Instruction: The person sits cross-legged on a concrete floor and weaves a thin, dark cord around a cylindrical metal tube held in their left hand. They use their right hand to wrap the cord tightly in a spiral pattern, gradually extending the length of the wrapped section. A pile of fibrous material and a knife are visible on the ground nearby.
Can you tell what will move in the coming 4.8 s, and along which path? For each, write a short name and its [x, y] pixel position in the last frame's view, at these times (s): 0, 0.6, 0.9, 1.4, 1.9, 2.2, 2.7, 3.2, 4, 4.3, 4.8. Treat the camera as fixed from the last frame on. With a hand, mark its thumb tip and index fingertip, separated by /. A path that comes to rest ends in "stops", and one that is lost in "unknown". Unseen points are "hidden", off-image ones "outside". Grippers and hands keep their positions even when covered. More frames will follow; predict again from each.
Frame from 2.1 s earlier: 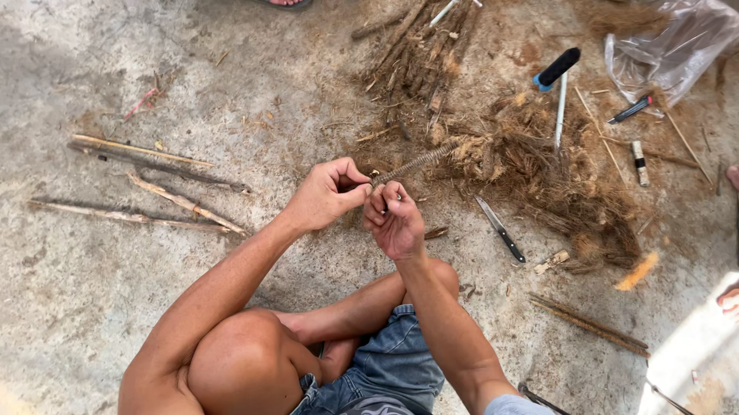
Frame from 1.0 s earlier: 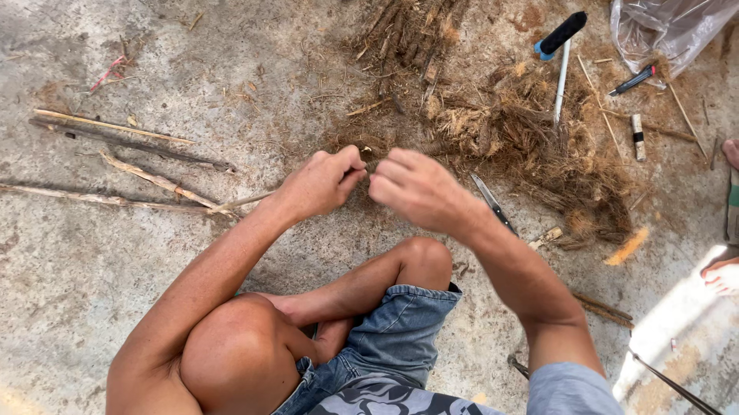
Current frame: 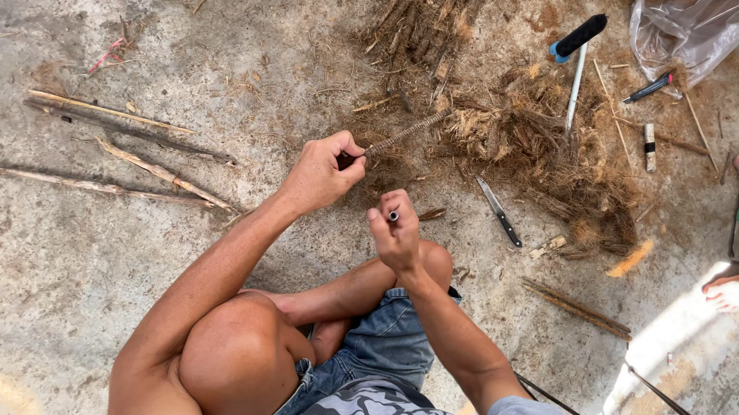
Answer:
cord-wrapped fiber stick: [358, 157] [357, 188] [369, 173] [363, 159] [351, 168] [349, 189] [364, 163] [352, 150] [377, 184] [355, 154] [355, 181]
small metal tube cord spool: [393, 217] [413, 156] [408, 151] [394, 191] [399, 177] [402, 167] [389, 194] [375, 222] [409, 153] [390, 188] [398, 198]
left hand: [363, 162]/[356, 161] [371, 202]/[371, 196] [372, 185]/[369, 177] [367, 169]/[358, 165] [365, 171]/[362, 167] [371, 204]/[372, 199] [363, 171]/[362, 164] [353, 156]/[347, 157] [377, 189]/[369, 186] [358, 157]/[348, 159] [365, 186]/[364, 182]
right hand: [370, 210]/[382, 216] [400, 175]/[413, 169] [389, 168]/[405, 159] [370, 193]/[387, 194] [370, 205]/[376, 209] [391, 186]/[405, 179] [379, 180]/[387, 182] [354, 215]/[371, 217] [389, 162]/[408, 162] [365, 188]/[382, 193] [387, 194]/[398, 195]

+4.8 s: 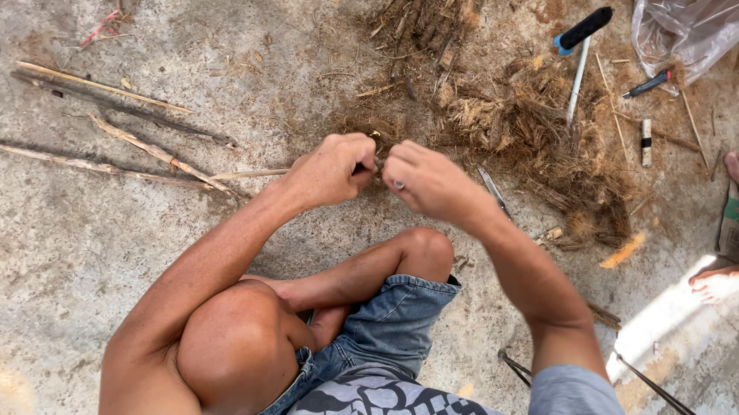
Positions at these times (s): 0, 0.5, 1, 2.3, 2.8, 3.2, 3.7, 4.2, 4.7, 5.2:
cord-wrapped fiber stick: [354, 166] [372, 169] [377, 139] [401, 116] [396, 112] [392, 116] [385, 119] [379, 128] [366, 124] [355, 138]
small metal tube cord spool: [398, 184] [412, 155] [408, 175] [440, 143] [434, 141] [430, 143] [424, 149] [413, 166] [404, 174] [391, 197]
left hand: [365, 172]/[364, 167] [376, 176]/[367, 175] [374, 147]/[362, 146] [378, 138]/[392, 125] [377, 140]/[391, 121] [377, 139]/[389, 131] [375, 137]/[381, 129] [373, 142]/[375, 116] [368, 132]/[361, 120] [370, 144]/[362, 139]
right hand: [387, 180]/[398, 181] [392, 169]/[406, 168] [389, 148]/[394, 138] [403, 130]/[398, 116] [397, 125]/[392, 111] [398, 122]/[390, 112] [401, 124]/[391, 111] [392, 141]/[389, 136] [383, 160]/[388, 164] [384, 176]/[397, 187]

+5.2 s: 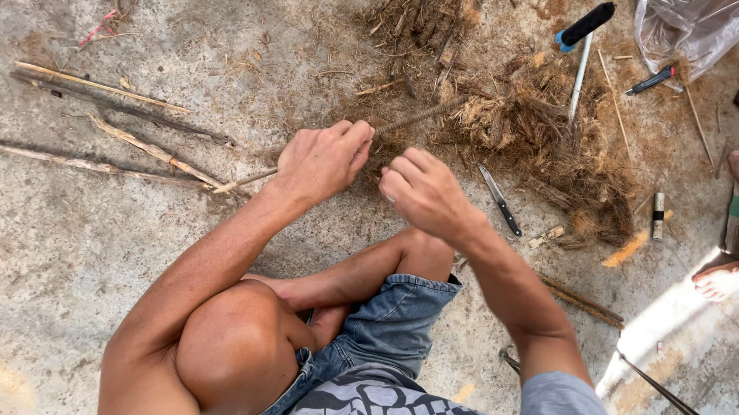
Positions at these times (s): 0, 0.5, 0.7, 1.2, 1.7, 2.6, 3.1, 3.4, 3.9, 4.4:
cord-wrapped fiber stick: [352, 138] [370, 178] [369, 145] [349, 141] [383, 211] [359, 195] [340, 167] [331, 130] [363, 131] [364, 128]
small metal tube cord spool: [389, 197] [419, 130] [405, 140] [372, 165] [427, 189] [391, 192] [371, 145] [360, 151] [382, 178] [385, 185]
left hand: [368, 145]/[360, 140] [378, 186]/[382, 178] [370, 155]/[373, 145] [354, 142]/[350, 140] [382, 220]/[383, 216] [360, 207]/[367, 200] [333, 172]/[322, 171] [331, 119]/[328, 123] [359, 143]/[352, 143] [353, 149]/[352, 152]
right hand: [382, 177]/[394, 188] [398, 152]/[423, 147] [388, 154]/[405, 157] [369, 163]/[373, 164] [405, 203]/[420, 201] [382, 207]/[393, 205] [358, 147]/[365, 157] [346, 127]/[349, 137] [365, 174]/[378, 176] [364, 181]/[379, 183]

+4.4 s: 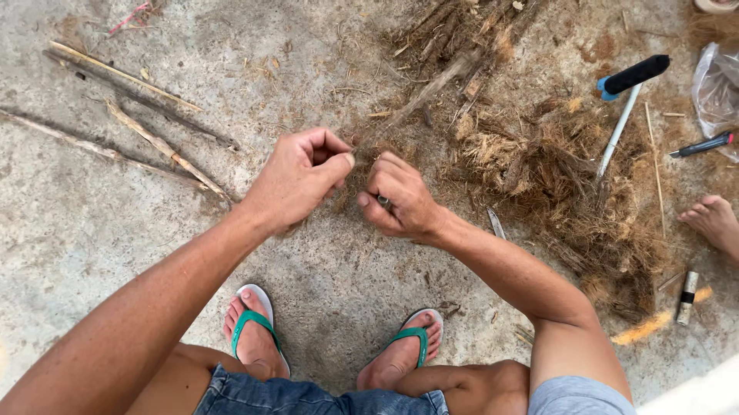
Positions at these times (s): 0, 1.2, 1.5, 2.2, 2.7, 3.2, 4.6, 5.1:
cord-wrapped fiber stick: [367, 138] [364, 153] [358, 153] [351, 189] [376, 188] [355, 141] [356, 136] [360, 178]
small metal tube cord spool: [383, 202] [388, 219] [383, 220] [403, 192] [410, 175] [377, 204] [391, 199] hidden
left hand: [352, 159]/[352, 161] [359, 165]/[357, 155] [355, 165]/[349, 155] [361, 206]/[357, 199] [374, 197]/[369, 191] [357, 152]/[349, 154] [356, 143]/[341, 143] [356, 187]/[355, 184]
right hand: [361, 195]/[377, 199] [361, 212]/[382, 215] [358, 212]/[381, 214] [387, 194]/[400, 193] [394, 184]/[408, 187] [360, 201]/[377, 200] [367, 196]/[387, 196] [386, 203]/[393, 210]

